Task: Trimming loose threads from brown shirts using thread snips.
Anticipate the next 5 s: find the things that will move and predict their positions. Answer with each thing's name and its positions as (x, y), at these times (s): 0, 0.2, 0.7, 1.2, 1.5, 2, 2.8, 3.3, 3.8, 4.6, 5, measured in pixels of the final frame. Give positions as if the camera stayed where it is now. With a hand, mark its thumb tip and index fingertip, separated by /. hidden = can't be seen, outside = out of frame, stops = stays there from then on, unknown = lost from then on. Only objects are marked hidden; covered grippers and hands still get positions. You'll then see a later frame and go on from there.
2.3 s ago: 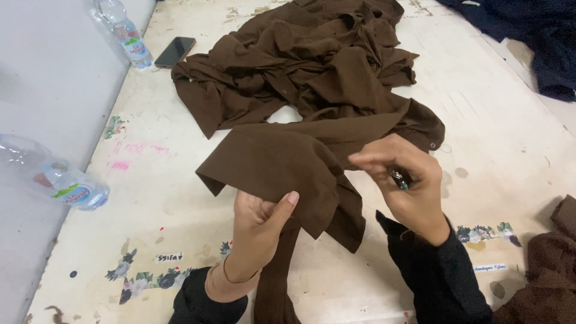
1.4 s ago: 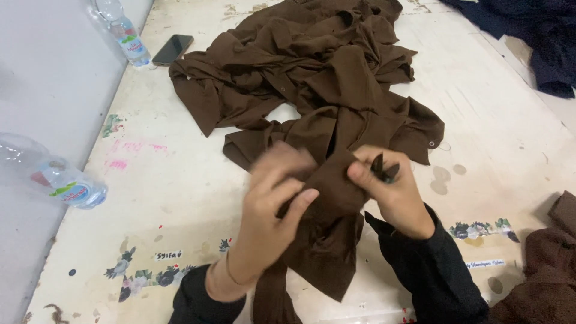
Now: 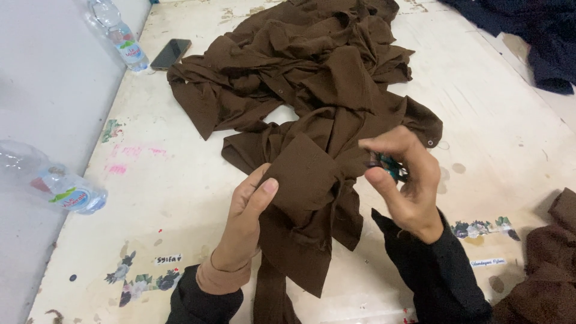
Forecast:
black and teal thread snips: (387, 166) (382, 175) (353, 207) (348, 208) (383, 212) (385, 193) (411, 200) (349, 189) (347, 196) (358, 172) (400, 173)
left hand: (274, 176)/(294, 175) (305, 194)/(294, 174) (308, 187)/(296, 204) (282, 179)/(271, 148) (310, 196)/(304, 172) (305, 188)/(283, 219) (302, 187)/(281, 221) (289, 207)/(303, 177) (295, 206)/(311, 182) (276, 176)/(272, 151) (308, 198)/(311, 196)
right hand: (360, 171)/(355, 144) (341, 167)/(350, 171) (317, 210)/(311, 165) (325, 209)/(318, 200) (342, 196)/(345, 175) (356, 180)/(345, 191) (376, 191)/(361, 205) (333, 196)/(342, 177) (342, 203)/(348, 192) (330, 169)/(338, 178) (342, 187)/(344, 176)

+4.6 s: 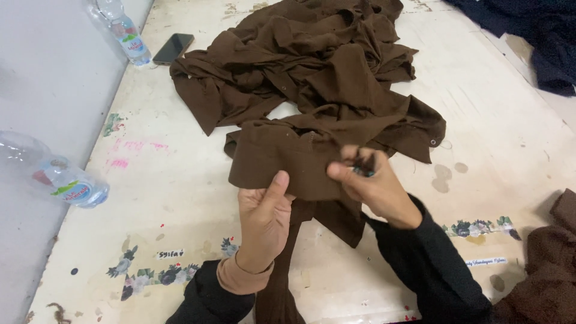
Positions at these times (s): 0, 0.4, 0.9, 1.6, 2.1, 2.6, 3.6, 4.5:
brown shirt: (324, 124) (326, 126) (330, 126) (332, 127) (329, 128) (329, 130) (336, 130) (336, 131)
black and teal thread snips: (362, 168) (405, 169) (393, 180) (423, 174) (392, 177) (367, 148) (382, 191) (353, 198)
left hand: (281, 169)/(277, 144) (312, 192)/(314, 191) (339, 199)/(340, 203) (331, 202)/(333, 197) (307, 174)/(301, 176) (312, 212)/(305, 217) (334, 201)/(331, 209) (329, 204)/(329, 205)
right hand: (334, 164)/(341, 174) (346, 182)/(348, 171) (352, 176)/(353, 181) (385, 176)/(391, 189) (349, 173)/(358, 185) (343, 145)/(346, 148) (353, 176)/(347, 187) (346, 203)/(347, 187)

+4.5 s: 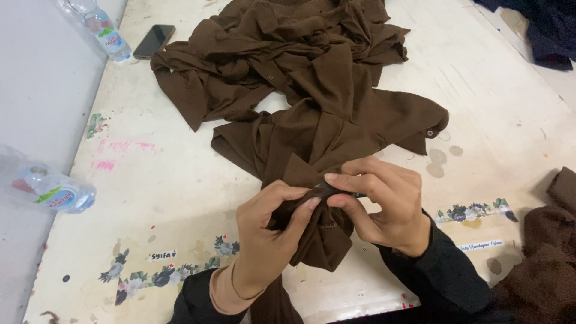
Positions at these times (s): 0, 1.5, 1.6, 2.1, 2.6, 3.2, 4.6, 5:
black and teal thread snips: (337, 190) (332, 194) (334, 191) (327, 191) (349, 187) (344, 233) (420, 196) (354, 169)
left hand: (313, 198)/(313, 199) (301, 204)/(296, 216) (300, 205)/(297, 216) (306, 208)/(302, 219) (304, 209)/(297, 226) (298, 190)/(281, 199) (301, 217)/(294, 232) (293, 218)/(296, 200)
right hand: (330, 196)/(331, 179) (317, 200)/(322, 188) (318, 195)/(325, 189) (319, 194)/(321, 185) (330, 191)/(336, 178) (314, 224)/(313, 218) (373, 194)/(380, 209) (320, 179)/(350, 185)

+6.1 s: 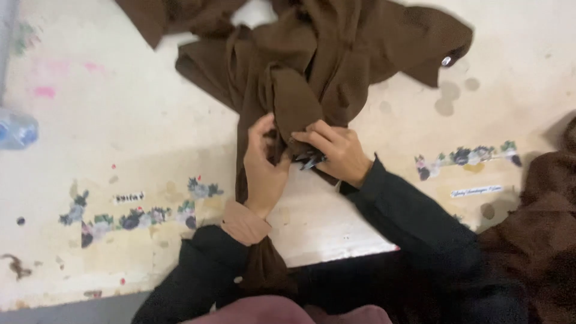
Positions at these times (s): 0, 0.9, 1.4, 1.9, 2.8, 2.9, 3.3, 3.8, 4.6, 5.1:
brown shirt: (311, 59) (297, 79) (300, 78) (311, 69) (298, 76) (299, 77) (300, 76) stops
black and teal thread snips: (311, 159) (340, 161) (301, 201) (324, 173) (334, 167) (335, 168) (331, 161) (325, 164) (352, 149) (392, 122)
left hand: (288, 149)/(270, 116) (292, 157)/(288, 152) (292, 164)/(314, 148) (238, 137)/(232, 151) (297, 162)/(291, 151) (297, 160)/(289, 151) (303, 172)/(279, 133) (296, 175)/(263, 132) (280, 186)/(280, 170) (293, 170)/(294, 160)
right hand: (305, 143)/(298, 137) (311, 148)/(310, 144) (305, 183)/(294, 189) (320, 162)/(306, 159) (308, 162)/(302, 160) (305, 165)/(300, 160) (302, 162)/(302, 164) (300, 162)/(300, 165) (332, 144)/(335, 160) (358, 121)/(355, 132)

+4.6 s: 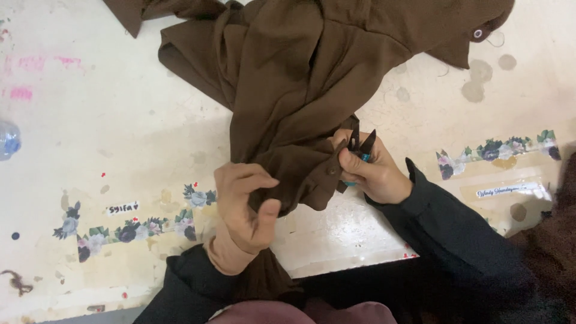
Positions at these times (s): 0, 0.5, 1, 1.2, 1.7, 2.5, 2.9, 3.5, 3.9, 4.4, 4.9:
brown shirt: (301, 63) (302, 64) (300, 63) (298, 65) (295, 66) (318, 44) (340, 34) (328, 29) (310, 15) (300, 7) (297, 12)
black and teal thread snips: (360, 150) (408, 117) (413, 111) (426, 105) (423, 107) (499, 127) outside (380, 112) (345, 139) (334, 140) (340, 136)
left hand: (276, 202)/(276, 180) (292, 176)/(292, 166) (259, 163)/(262, 167) (260, 179)/(269, 182) (266, 207)/(283, 207) (273, 198)/(267, 188) (274, 209)/(258, 220) (311, 184)/(294, 134) (295, 170)/(301, 146) (257, 130)/(276, 157) (251, 143)/(279, 164)
right hand: (337, 146)/(340, 162) (368, 117)/(364, 129) (373, 131)/(365, 74) (381, 114)/(384, 92) (400, 111)/(394, 127) (467, 156)/(453, 152) outside (355, 112)/(354, 104) (318, 140)/(335, 146) (302, 126)/(315, 139) (307, 123)/(318, 129)

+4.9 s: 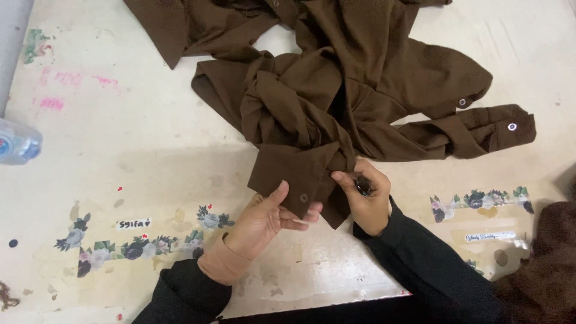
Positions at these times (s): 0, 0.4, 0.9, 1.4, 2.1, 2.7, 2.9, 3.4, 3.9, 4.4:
brown shirt: (337, 81) (339, 89) (338, 98) (336, 99) (339, 97) (340, 96) (339, 96) (335, 97) (323, 105) (317, 107)
black and teal thread snips: (362, 184) (391, 188) (370, 204) (338, 204) (348, 201) (363, 202) (345, 227) (357, 213) (361, 220) (343, 283)
left hand: (283, 183)/(307, 205) (291, 194)/(301, 187) (304, 212)/(307, 201) (301, 209)/(303, 209) (304, 219)/(304, 208) (310, 224)/(317, 210) (312, 235)/(315, 239) (296, 223)/(293, 207) (290, 216)/(297, 207) (292, 224)/(302, 209)
right hand: (332, 170)/(342, 176) (373, 174)/(357, 155) (337, 217)/(356, 178) (324, 215)/(327, 198) (343, 209)/(348, 190) (356, 208)/(356, 192) (316, 224)/(323, 215) (325, 206)/(333, 182) (331, 195)/(334, 183) (312, 261)/(308, 261)

